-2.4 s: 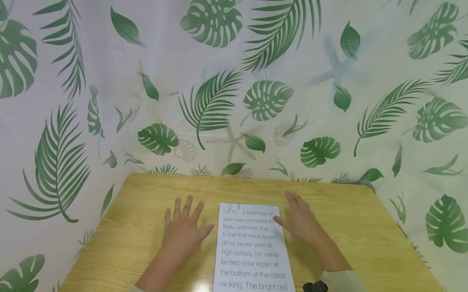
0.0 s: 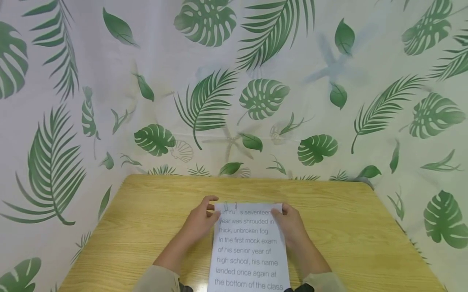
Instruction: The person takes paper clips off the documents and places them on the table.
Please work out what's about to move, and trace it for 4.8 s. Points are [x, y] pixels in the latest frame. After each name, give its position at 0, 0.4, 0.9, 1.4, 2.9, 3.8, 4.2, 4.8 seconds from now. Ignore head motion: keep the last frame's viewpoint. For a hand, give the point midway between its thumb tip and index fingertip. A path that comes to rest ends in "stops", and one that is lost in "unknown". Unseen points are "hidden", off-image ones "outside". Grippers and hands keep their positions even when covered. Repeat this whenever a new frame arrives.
green paper clip: [226, 206] [224, 207] [225, 207] [226, 208] hidden [203, 217] stops
left hand: [228, 200] [233, 201] [236, 202] [236, 203] [219, 205] [215, 208] [223, 195] [243, 203]

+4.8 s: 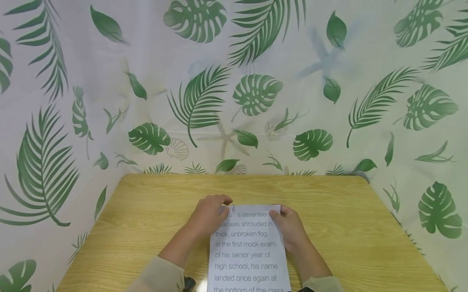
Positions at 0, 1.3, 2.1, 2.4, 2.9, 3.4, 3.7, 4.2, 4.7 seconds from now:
red paper clip: [233, 208] [232, 209] [221, 203] [215, 200] hidden hidden hidden hidden [192, 216]
left hand: [239, 199] [240, 203] [232, 199] [226, 196] [214, 196] [206, 202] [206, 207] [205, 209] [201, 202]

